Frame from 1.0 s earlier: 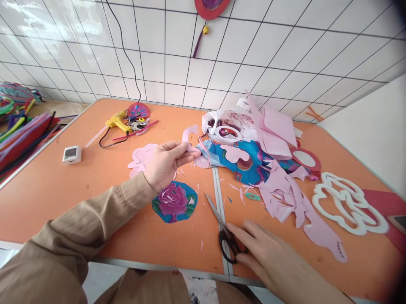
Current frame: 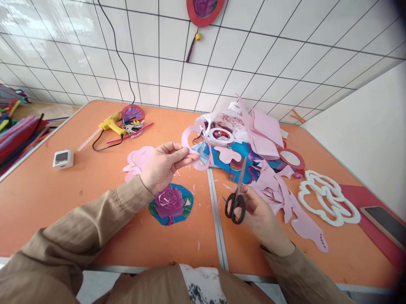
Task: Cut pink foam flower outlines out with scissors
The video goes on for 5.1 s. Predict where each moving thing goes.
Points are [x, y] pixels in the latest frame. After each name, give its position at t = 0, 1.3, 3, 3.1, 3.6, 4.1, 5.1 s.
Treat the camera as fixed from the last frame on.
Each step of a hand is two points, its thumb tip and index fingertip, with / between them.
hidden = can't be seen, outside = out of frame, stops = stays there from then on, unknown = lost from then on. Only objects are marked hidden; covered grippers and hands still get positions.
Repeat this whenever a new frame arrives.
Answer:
black-handled scissors: [239, 192] [240, 163] [225, 164] stops
pink foam flower outline: [195, 145] [201, 139] [203, 136] stops
left hand: [188, 148]/[184, 151] [192, 134]/[189, 140] [200, 140]/[197, 143] [201, 141]/[197, 143] [204, 142]/[198, 143] stops
right hand: [227, 203]/[233, 194] [219, 173]/[226, 165] [215, 173]/[221, 172] [216, 173]/[217, 168] [217, 171]/[217, 167] [220, 170]/[219, 169] [221, 168]/[217, 164]

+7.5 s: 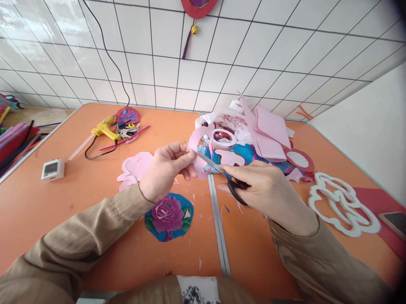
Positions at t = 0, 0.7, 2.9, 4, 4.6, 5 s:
black-handled scissors: [224, 172] hidden hidden [217, 179] stops
pink foam flower outline: [199, 150] [197, 153] [200, 159] [203, 161] stops
pink foam flower outline: hidden [200, 162] [229, 223] stops
left hand: [203, 153]/[194, 158] [199, 152]/[191, 158] [201, 154]/[198, 145] [206, 160]/[192, 131] stops

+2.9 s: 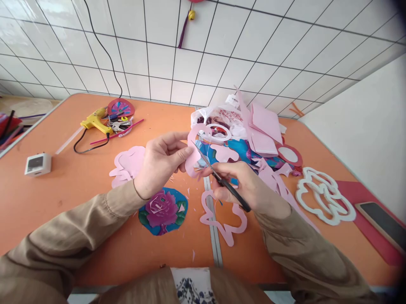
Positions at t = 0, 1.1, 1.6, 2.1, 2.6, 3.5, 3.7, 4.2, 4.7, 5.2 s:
pink foam flower outline: [195, 154] [198, 156] [198, 156] [198, 155] [199, 160] stops
left hand: [196, 148]/[193, 139] [201, 154]/[187, 124] [200, 154]/[189, 125] [201, 154]/[189, 126] [206, 153]/[192, 157] [205, 160]/[194, 165] [203, 161]/[195, 167] [203, 163]/[197, 169] [202, 163]/[198, 170] [206, 162]/[194, 166]

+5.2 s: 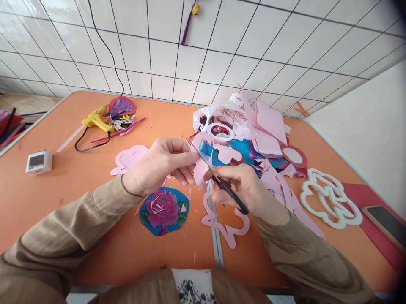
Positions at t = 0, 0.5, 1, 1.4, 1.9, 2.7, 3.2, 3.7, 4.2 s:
left hand: [209, 162]/[197, 166] [214, 167]/[199, 168] [205, 167]/[197, 169] [200, 167]/[195, 172] [204, 165]/[195, 172] [216, 170]/[200, 171] [214, 170]/[201, 170] [210, 166]/[200, 169] [202, 158]/[198, 166]
right hand: [206, 196]/[203, 186] [203, 196]/[211, 190] [215, 202]/[210, 191] [209, 201]/[207, 190] [205, 201]/[212, 191] [202, 197]/[220, 192] [203, 198]/[223, 192] [202, 199]/[222, 193] [203, 199]/[217, 193]

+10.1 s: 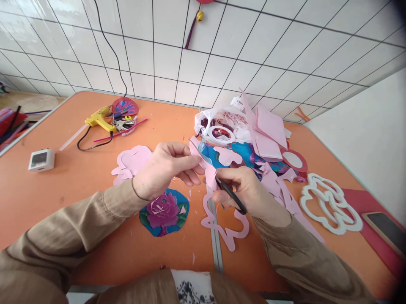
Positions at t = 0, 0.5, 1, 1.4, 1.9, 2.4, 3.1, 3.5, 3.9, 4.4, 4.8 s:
left hand: [205, 160]/[202, 167] [214, 161]/[201, 168] [203, 156]/[197, 164] [203, 158]/[199, 165] [203, 158]/[200, 165] [203, 156]/[198, 163] [204, 155]/[202, 165] [208, 154]/[201, 165] [203, 154]/[196, 161] [205, 158]/[199, 164] [209, 158]/[200, 164]

